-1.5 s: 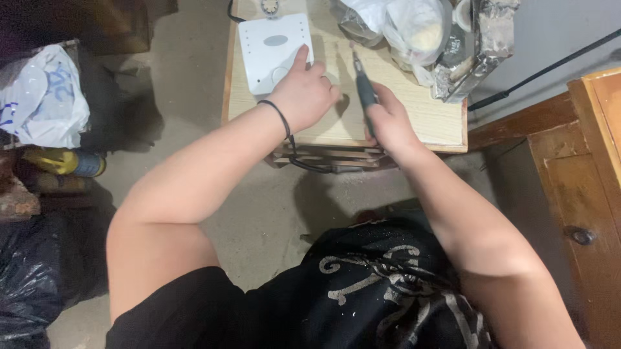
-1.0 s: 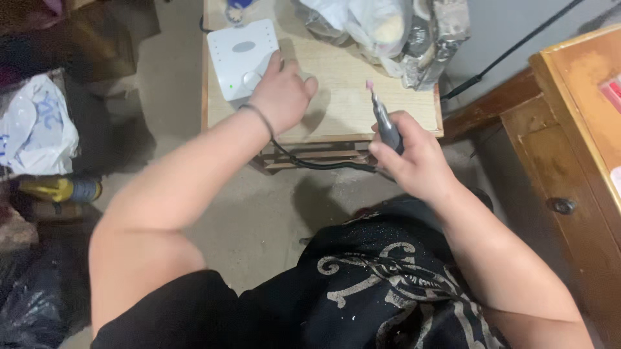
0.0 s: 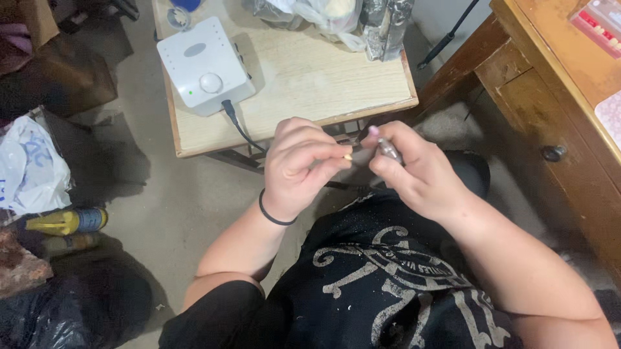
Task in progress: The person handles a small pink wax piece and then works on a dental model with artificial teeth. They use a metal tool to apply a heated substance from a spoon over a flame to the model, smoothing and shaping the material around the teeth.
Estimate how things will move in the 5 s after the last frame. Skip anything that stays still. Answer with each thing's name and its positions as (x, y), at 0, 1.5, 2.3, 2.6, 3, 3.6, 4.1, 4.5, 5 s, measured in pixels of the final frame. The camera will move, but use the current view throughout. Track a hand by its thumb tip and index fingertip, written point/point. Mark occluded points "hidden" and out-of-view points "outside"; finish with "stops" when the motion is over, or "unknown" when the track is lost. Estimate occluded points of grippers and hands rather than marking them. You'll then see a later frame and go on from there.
dark rotary grinder handpiece with pink bit: (390, 151) (373, 147) stops
small artificial tooth: (347, 157) (357, 141) (357, 142) (360, 142) stops
left hand: (350, 158)/(350, 152) (359, 139)/(356, 142) (358, 140)/(355, 141) (362, 142)/(359, 141) stops
right hand: (373, 158)/(369, 154) (351, 150)/(371, 151) (353, 154)/(375, 150) (351, 152)/(368, 155) (355, 147)/(373, 161) stops

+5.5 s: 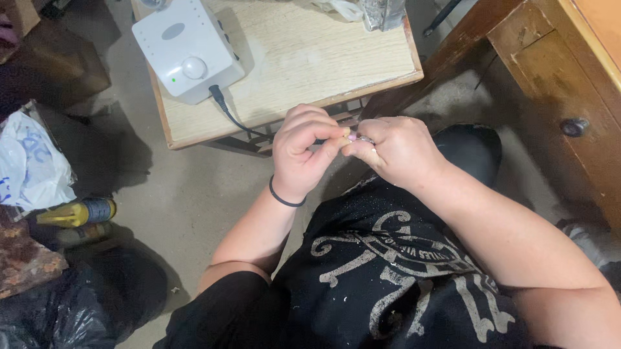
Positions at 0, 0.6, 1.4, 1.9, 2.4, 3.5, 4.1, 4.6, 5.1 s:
dark rotary grinder handpiece with pink bit: (367, 140) (365, 139) (368, 137) (367, 137) (368, 136) (367, 138) (364, 140) (387, 122) (379, 123)
right hand: (345, 141)/(363, 141) (337, 142)/(360, 149) (343, 143)/(367, 143) (344, 144)/(370, 141) (344, 145)/(371, 143) (341, 144)/(361, 144) (343, 140)/(358, 145) (350, 131)/(352, 135) (354, 137)/(351, 139)

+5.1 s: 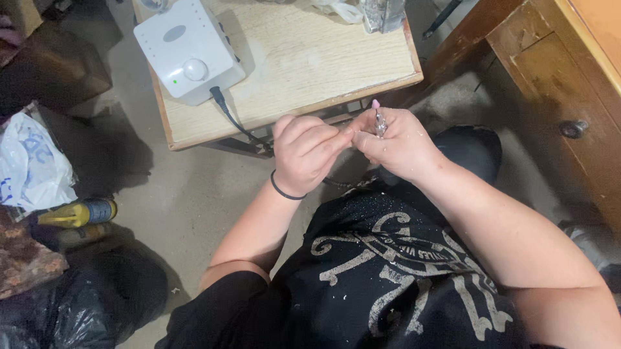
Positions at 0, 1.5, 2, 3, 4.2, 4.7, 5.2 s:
dark rotary grinder handpiece with pink bit: (380, 124) (275, 79) hidden hidden hidden hidden hidden
left hand: (351, 139)/(352, 133) (292, 114)/(292, 109) (581, 188)/(605, 179) outside unknown
right hand: (356, 138)/(352, 139) (399, 105)/(403, 81) (387, 136)/(394, 122) outside unknown

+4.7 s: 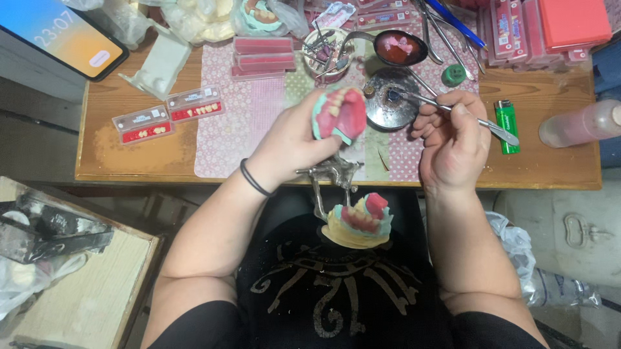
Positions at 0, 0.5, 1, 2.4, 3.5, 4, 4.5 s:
hinged dental model with wax dentures: (344, 170) (333, 168) (332, 177) (336, 180) (335, 180) stops
thin metal wax spatula: (454, 111) (434, 112) (445, 92) (366, 146) (362, 146) (358, 155) (448, 81)
left hand: (341, 143)/(341, 105) (329, 141)/(339, 114) (330, 144)/(343, 120) (335, 149)/(347, 120) (331, 150)/(345, 123) (329, 150)/(343, 122) (328, 154)/(343, 125)
right hand: (461, 107)/(445, 100) (443, 109)/(429, 106) (474, 96)/(454, 88) (374, 157)/(364, 151) (367, 159)/(360, 149) (365, 168)/(356, 161) (464, 74)/(451, 73)

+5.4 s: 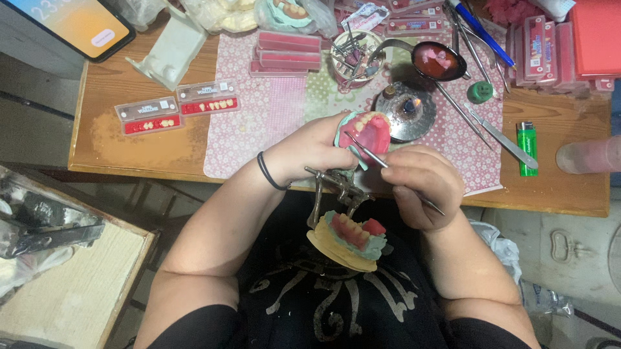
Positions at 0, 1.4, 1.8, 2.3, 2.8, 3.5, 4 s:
hinged dental model with wax dentures: (349, 188) (348, 188) (347, 186) (290, 186) (190, 193) (128, 205) (177, 187)
thin metal wax spatula: (393, 172) (509, 113) (524, 119) (475, 146) (457, 144) stops
left hand: (358, 160)/(372, 136) (353, 163)/(364, 140) (353, 161)/(358, 141) (302, 161)/(318, 134) (204, 181)/(202, 147) (131, 186)/(125, 149) (179, 170)/(179, 135)
right hand: (390, 188)/(379, 171) (519, 112)/(516, 107) (531, 118)/(521, 111) (472, 145)/(466, 144) (342, 181)/(337, 167) (216, 185)/(197, 176) (242, 140)/(239, 137)

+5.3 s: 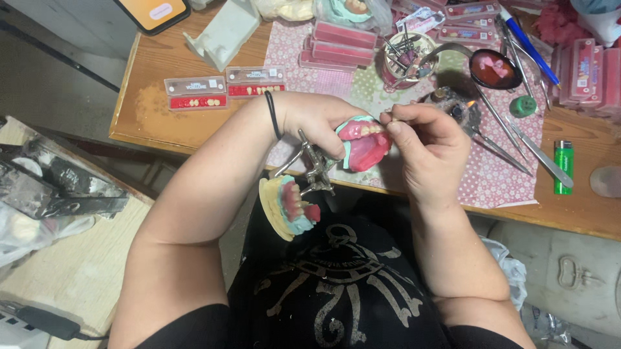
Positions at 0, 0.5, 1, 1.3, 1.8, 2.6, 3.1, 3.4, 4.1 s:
small artificial tooth: (386, 118) (352, 133) (352, 132) (353, 132) (352, 133) hidden hidden hidden hidden
hinged dental model with wax dentures: (322, 174) (318, 175) (318, 175) (316, 175) (315, 175) (319, 171) (352, 122) (360, 146) (374, 161)
left hand: (338, 160)/(362, 149) (341, 156)/(350, 145) (341, 155)/(344, 144) (343, 155)/(345, 142) (341, 155)/(346, 144) (340, 151)/(360, 137) (352, 90)/(350, 31) (335, 114)/(389, 85) (344, 121)/(402, 106)
right hand: (386, 123)/(396, 111) (351, 136)/(355, 124) (347, 133)/(349, 124) (347, 133)/(348, 126) (348, 134)/(348, 125) (366, 143)/(401, 85) (333, 191)/(414, 109) (342, 202)/(410, 97) (362, 210)/(395, 117)

